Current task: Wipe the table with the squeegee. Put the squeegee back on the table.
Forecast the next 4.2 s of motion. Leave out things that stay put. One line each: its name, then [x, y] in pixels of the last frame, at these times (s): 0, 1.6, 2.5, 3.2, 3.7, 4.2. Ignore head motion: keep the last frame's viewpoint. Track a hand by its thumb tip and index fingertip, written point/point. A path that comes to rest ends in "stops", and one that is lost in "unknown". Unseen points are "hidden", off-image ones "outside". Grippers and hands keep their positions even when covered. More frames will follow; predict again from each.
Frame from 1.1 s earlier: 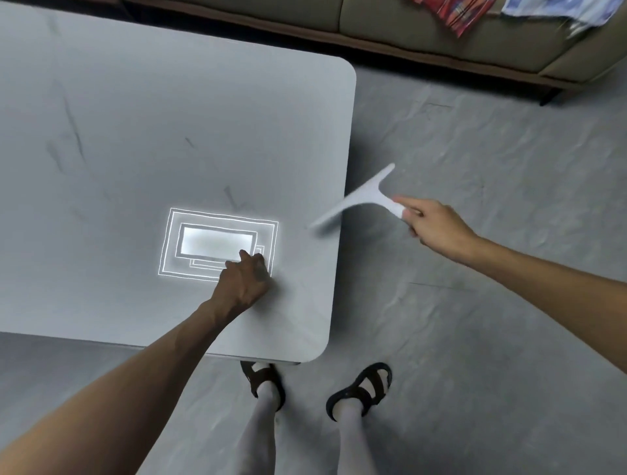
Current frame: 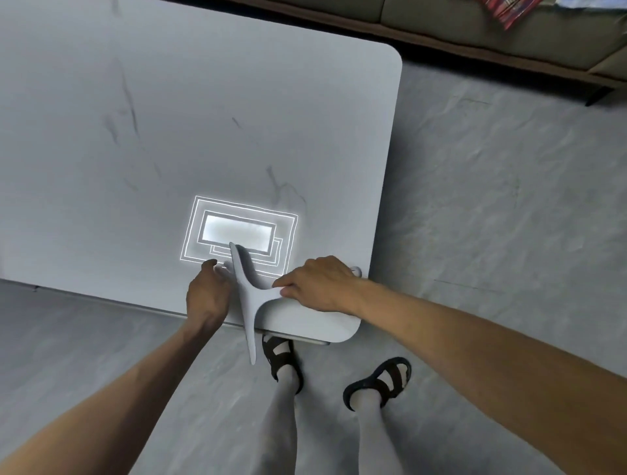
white squeegee: [252, 296] [395, 272] [380, 194] hidden hidden outside
left hand: [220, 271]/[214, 263] [283, 285]/[269, 251] [252, 264]/[249, 251] unknown
right hand: [284, 289]/[275, 285] [438, 276]/[426, 265] [436, 210]/[432, 225] unknown

